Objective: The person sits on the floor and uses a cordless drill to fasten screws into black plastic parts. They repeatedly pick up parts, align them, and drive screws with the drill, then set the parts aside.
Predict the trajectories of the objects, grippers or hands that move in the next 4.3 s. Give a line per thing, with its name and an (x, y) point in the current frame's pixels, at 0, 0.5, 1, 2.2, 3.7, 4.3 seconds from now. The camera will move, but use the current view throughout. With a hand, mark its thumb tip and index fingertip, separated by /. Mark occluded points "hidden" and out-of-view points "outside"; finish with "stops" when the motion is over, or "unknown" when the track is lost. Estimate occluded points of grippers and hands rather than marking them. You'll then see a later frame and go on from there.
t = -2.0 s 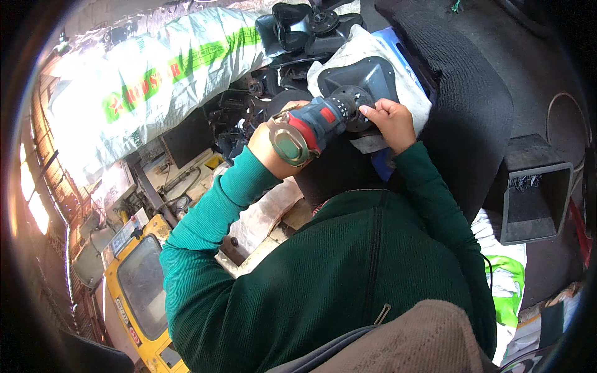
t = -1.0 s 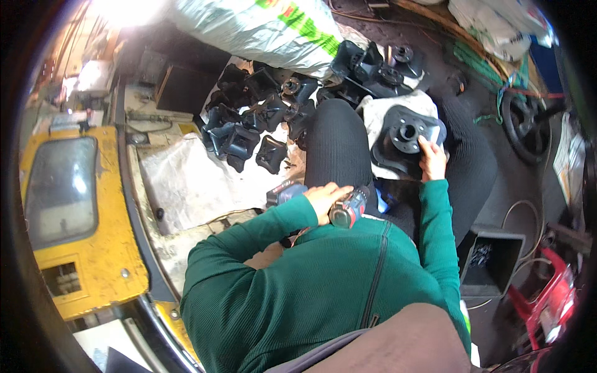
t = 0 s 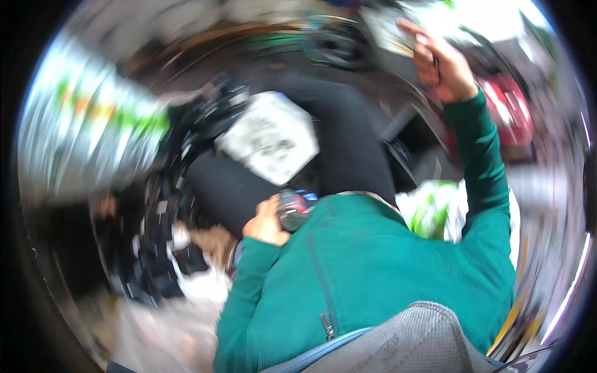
blue and red cordless drill: (291, 211) (270, 194) (283, 222) stops
black square plastic horn: hidden hidden hidden (247, 289) (274, 138) (274, 138)
left hand: (285, 228)/(277, 194) (272, 216)/(270, 186) (232, 207)/(228, 181) (254, 288)/(254, 299) (265, 147)/(254, 141) (264, 151)/(255, 142)
right hand: (423, 39)/(402, 27) (487, 250)/(483, 250) (485, 240)/(488, 238) (280, 275)/(278, 270) (284, 135)/(283, 138) (281, 133)/(285, 134)

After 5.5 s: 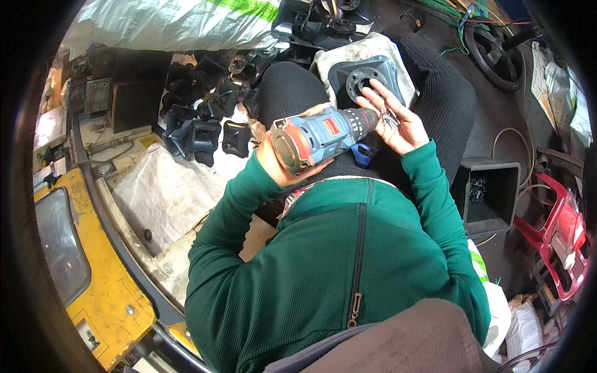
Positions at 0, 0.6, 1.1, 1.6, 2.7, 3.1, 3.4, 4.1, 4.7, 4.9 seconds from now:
blue and red cordless drill: (317, 138) (299, 132) (309, 146) (299, 92) (324, 90) (324, 72) (330, 115) (325, 118) (325, 127) (327, 132)
handful of small screws: (390, 119) (389, 122) (373, 122) hidden hidden hidden (402, 113) (394, 128) (388, 128) (384, 128)
left hand: (328, 162)/(328, 110) (310, 160)/(299, 131) (310, 161)/(321, 124) (308, 118)/(296, 91) (317, 102)/(316, 87) (330, 93)/(321, 75) (334, 141)/(337, 99) (330, 148)/(332, 119) (323, 153)/(321, 118) (334, 159)/(335, 115)
right hand: (394, 99)/(372, 84) (389, 105)/(371, 98) (378, 113)/(369, 111) (387, 86)/(386, 92) (377, 89)/(378, 98) (374, 88)/(377, 97) (412, 95)/(394, 87) (388, 111)/(375, 102) (388, 108)/(378, 108) (387, 110)/(376, 108)

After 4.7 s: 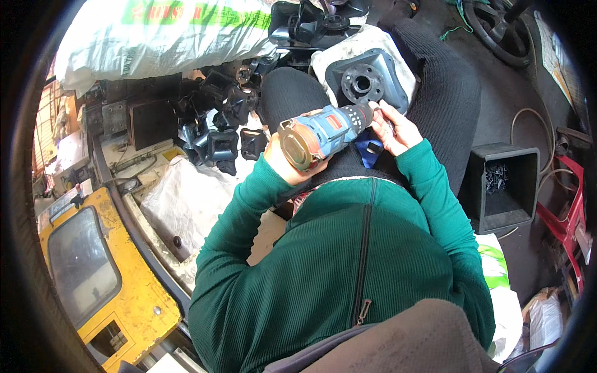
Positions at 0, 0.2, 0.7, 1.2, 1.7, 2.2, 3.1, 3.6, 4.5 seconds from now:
blue and red cordless drill: (320, 134) (321, 139) (320, 109) (342, 97) (347, 106) (324, 117) (325, 136) (310, 137) (307, 133)
left hand: (318, 161)/(312, 127) (328, 166)/(323, 123) (321, 137)/(315, 112) (339, 121)/(333, 102) (344, 121)/(344, 98) (330, 146)/(331, 108) (330, 164)/(323, 121) (319, 168)/(309, 125) (310, 155)/(306, 124)
right hand: (385, 105)/(375, 106) (384, 107)/(374, 106) (374, 105)/(377, 104) (366, 106)/(370, 114) (365, 108)/(370, 118) (393, 105)/(381, 102) (379, 113)/(368, 106) (386, 98)/(375, 98) (376, 108)/(364, 114)

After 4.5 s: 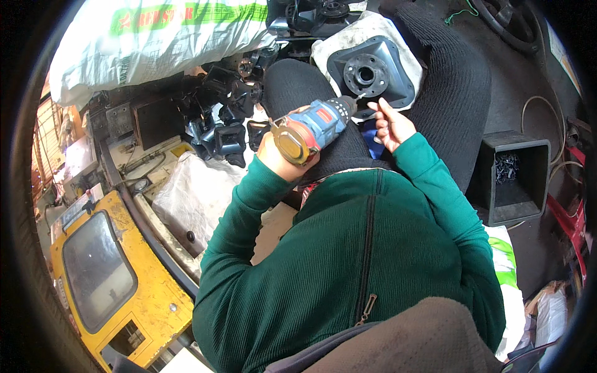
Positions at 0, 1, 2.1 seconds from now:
blue and red cordless drill: (310, 129) (326, 121) (326, 143)
left hand: (314, 152)/(308, 120) (316, 146)/(318, 114) (333, 168)/(331, 138)
right hand: (381, 99)/(369, 104) (375, 98)/(374, 114) (390, 112)/(379, 93)

